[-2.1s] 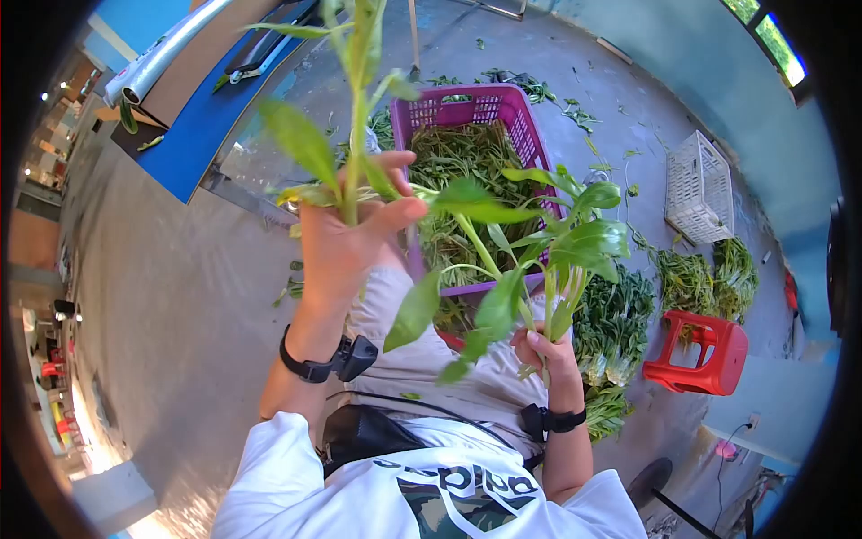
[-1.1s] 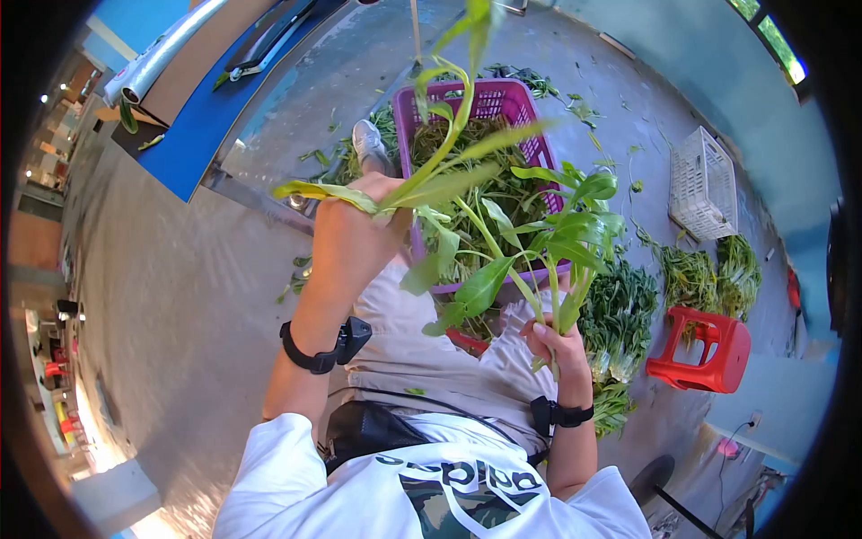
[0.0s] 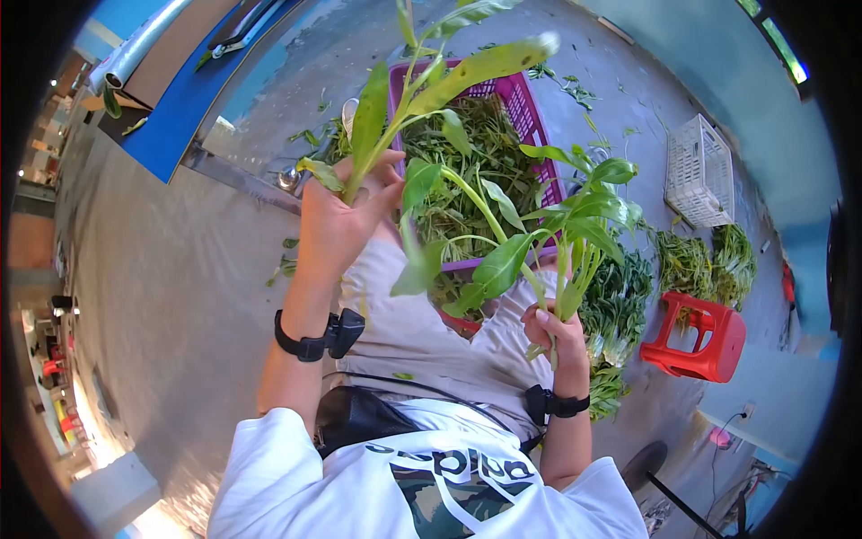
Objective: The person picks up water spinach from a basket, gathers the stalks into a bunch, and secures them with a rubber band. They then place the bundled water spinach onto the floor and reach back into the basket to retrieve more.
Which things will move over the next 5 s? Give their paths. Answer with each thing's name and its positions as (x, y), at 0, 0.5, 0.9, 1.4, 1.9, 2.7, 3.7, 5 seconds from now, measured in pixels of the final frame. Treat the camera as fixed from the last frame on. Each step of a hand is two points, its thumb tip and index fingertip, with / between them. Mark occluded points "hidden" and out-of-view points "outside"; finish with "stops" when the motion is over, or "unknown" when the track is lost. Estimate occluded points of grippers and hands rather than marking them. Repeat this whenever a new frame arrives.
loose bunch of water spinach: (576, 243) (569, 245) (582, 248) (579, 245) (570, 242) (577, 236) (531, 223) (511, 202)
water spinach stalk: (395, 124) (412, 135) (431, 149) (419, 157) (386, 118) (320, 186) (432, 183) (486, 195)
left hand: (411, 190)/(402, 158) (408, 194)/(402, 169) (405, 205)/(401, 188) (402, 200)/(399, 187) (400, 186)/(397, 175) (315, 212)/(308, 193) (446, 243)/(455, 215) (451, 244)/(451, 229)
right hand: (540, 313)/(526, 318) (532, 318)/(521, 320) (541, 317)/(528, 320) (540, 316)/(528, 321) (535, 318)/(523, 321) (554, 300)/(534, 310) (498, 273)/(487, 267) (484, 286)/(471, 279)

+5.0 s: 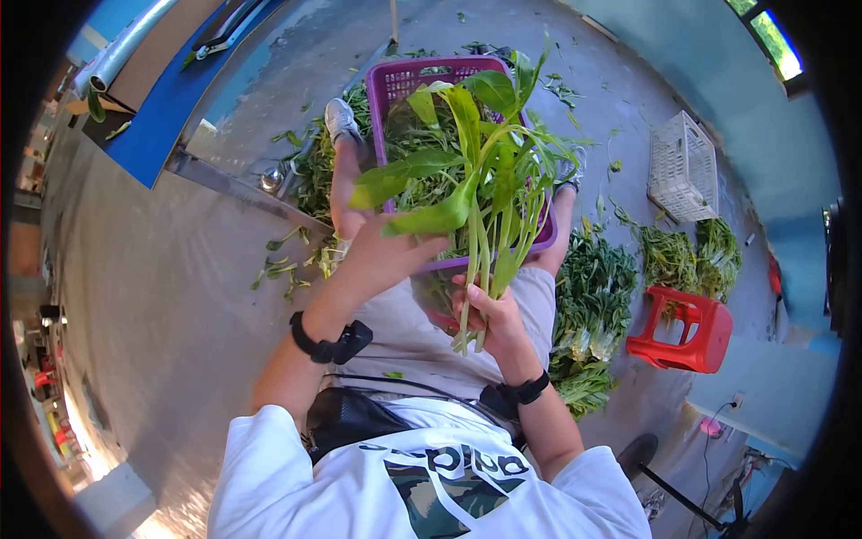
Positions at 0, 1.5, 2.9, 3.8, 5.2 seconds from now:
loose bunch of water spinach: (496, 202) (471, 212) (483, 223) (610, 227) (586, 165)
left hand: (437, 244)/(436, 230) (411, 190)/(407, 179) (433, 264)/(436, 259) (357, 259)/(350, 225) (471, 213)/(472, 208)
right hand: (471, 286)/(457, 278) (463, 312)/(445, 312) (466, 291)/(453, 287) (593, 248)/(584, 240) (556, 182)/(551, 197)

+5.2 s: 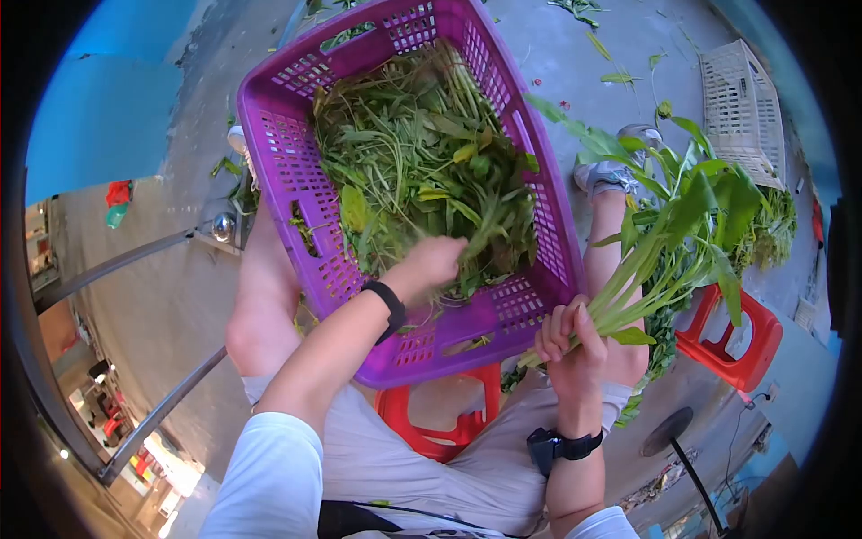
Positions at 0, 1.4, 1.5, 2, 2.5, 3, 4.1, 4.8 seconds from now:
loose bunch of water spinach: (653, 256) outside outside outside outside outside outside outside
water spinach stalk: (482, 232) outside outside outside outside outside outside outside
left hand: (455, 265)/(458, 250) outside outside (227, 512)/(185, 496) outside outside outside outside
right hand: (584, 307)/(572, 329) outside/(405, 536) outside outside outside outside outside outside

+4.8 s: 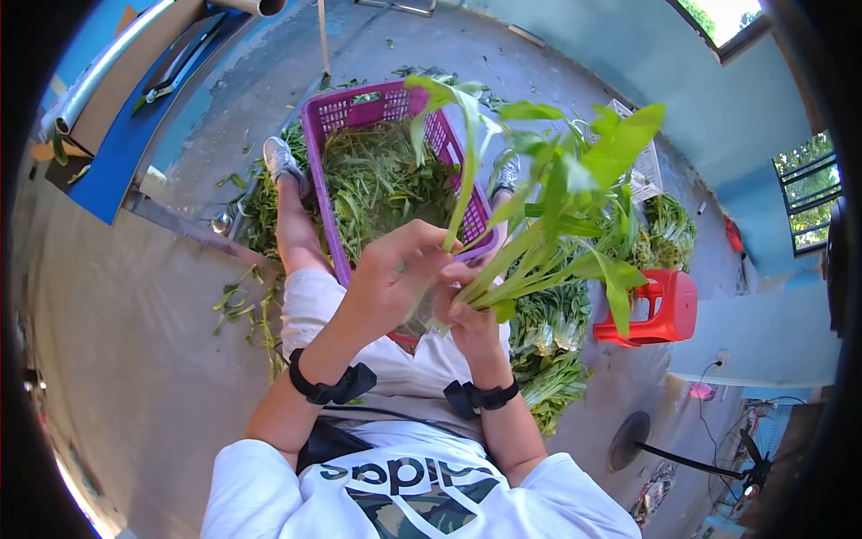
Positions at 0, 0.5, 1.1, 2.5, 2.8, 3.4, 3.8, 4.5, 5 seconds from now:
loose bunch of water spinach: (552, 232) (545, 239) (557, 245) (519, 181) (516, 177) (516, 180) (509, 175) (498, 176) (490, 173)
water spinach stalk: (467, 175) (457, 199) hidden hidden hidden hidden hidden hidden hidden
left hand: (444, 261)/(450, 249) (451, 272)/(445, 257) (476, 272)/(470, 250) (379, 256)/(372, 253) (378, 273)/(375, 277) (306, 116)/(295, 103) (396, 173)/(398, 153) (358, 238)/(358, 241) (383, 188)/(386, 169)
right hand: (454, 305)/(444, 278) (436, 295)/(444, 274) (448, 290)/(455, 253) (495, 194)/(487, 203) (483, 195)/(480, 208) (481, 200)/(478, 213) (471, 198)/(471, 211) (454, 206)/(458, 216) (444, 206)/(448, 215)

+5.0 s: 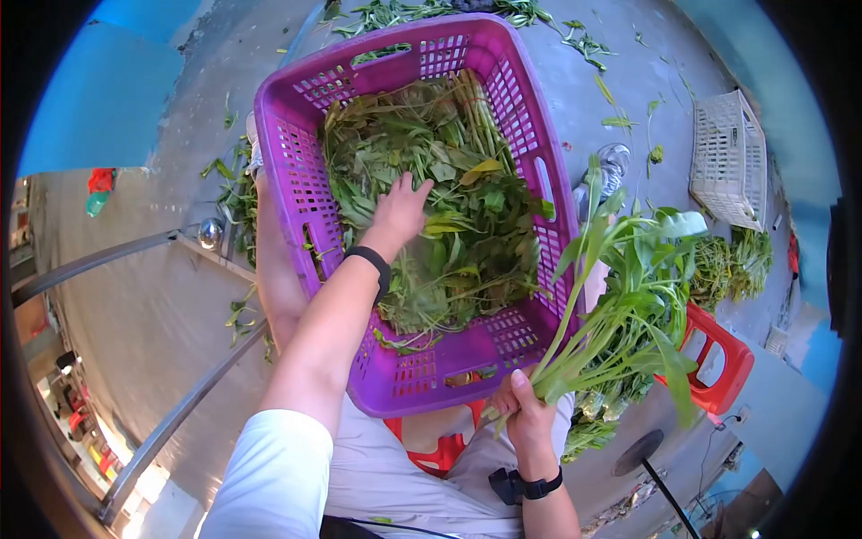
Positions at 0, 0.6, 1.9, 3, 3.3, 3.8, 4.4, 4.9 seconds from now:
loose bunch of water spinach: (613, 313) (620, 327) (636, 335) (636, 330) (638, 329) (634, 341) (624, 348) (616, 343)
thick bundle of water spinach: (485, 141) (485, 141) (485, 141) (485, 141) (485, 141) (485, 141) (488, 162) (510, 169)
left hand: (419, 216)/(425, 181) (407, 249)/(428, 230) (510, 233)/(513, 209) (469, 148)/(467, 138) (483, 116)/(484, 99) (481, 123)/(487, 114) (474, 107)/(458, 103) (492, 95)/(451, 85)
right hand: (516, 375)/(518, 384) (528, 375)/(529, 383) (555, 371)/(554, 381) (554, 376)/(555, 386) (558, 377)/(558, 387) (546, 388)/(544, 395) (537, 404)/(538, 410) (536, 397)/(534, 405)

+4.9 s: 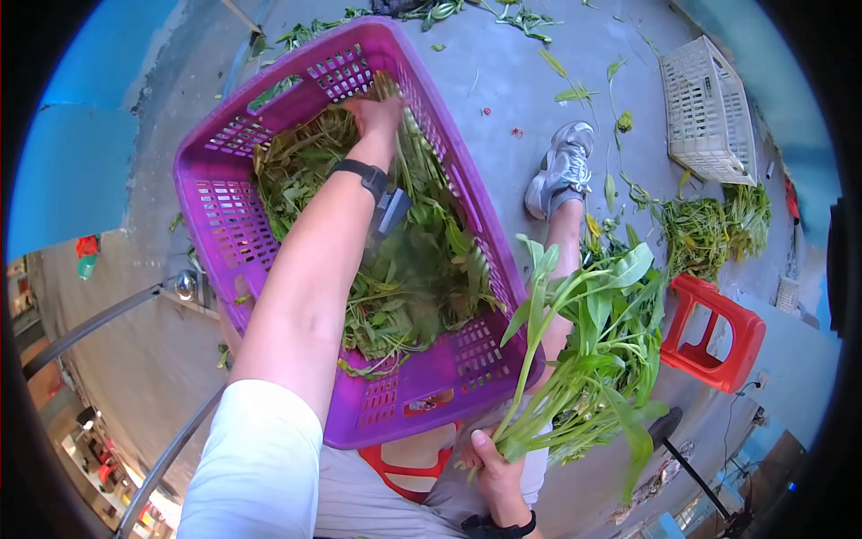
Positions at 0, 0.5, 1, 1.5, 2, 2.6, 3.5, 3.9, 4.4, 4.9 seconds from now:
loose bunch of water spinach: (572, 364) (586, 400) (496, 499) outside hidden outside (427, 357) (411, 319) (381, 404) hidden
thick bundle of water spinach: (424, 182) (363, 314) outside hidden hidden hidden outside outside outside hidden
left hand: (401, 101)/(360, 102) (395, 185)/(364, 136) outside outside outside outside outside/(281, 536) outside/(288, 534) outside/(295, 537) outside
right hand: (476, 433)/(478, 439) (489, 457)/(493, 462) (453, 512)/(438, 511) outside outside outside (480, 399)/(488, 383) (468, 374)/(472, 359) (411, 436)/(447, 400) outside

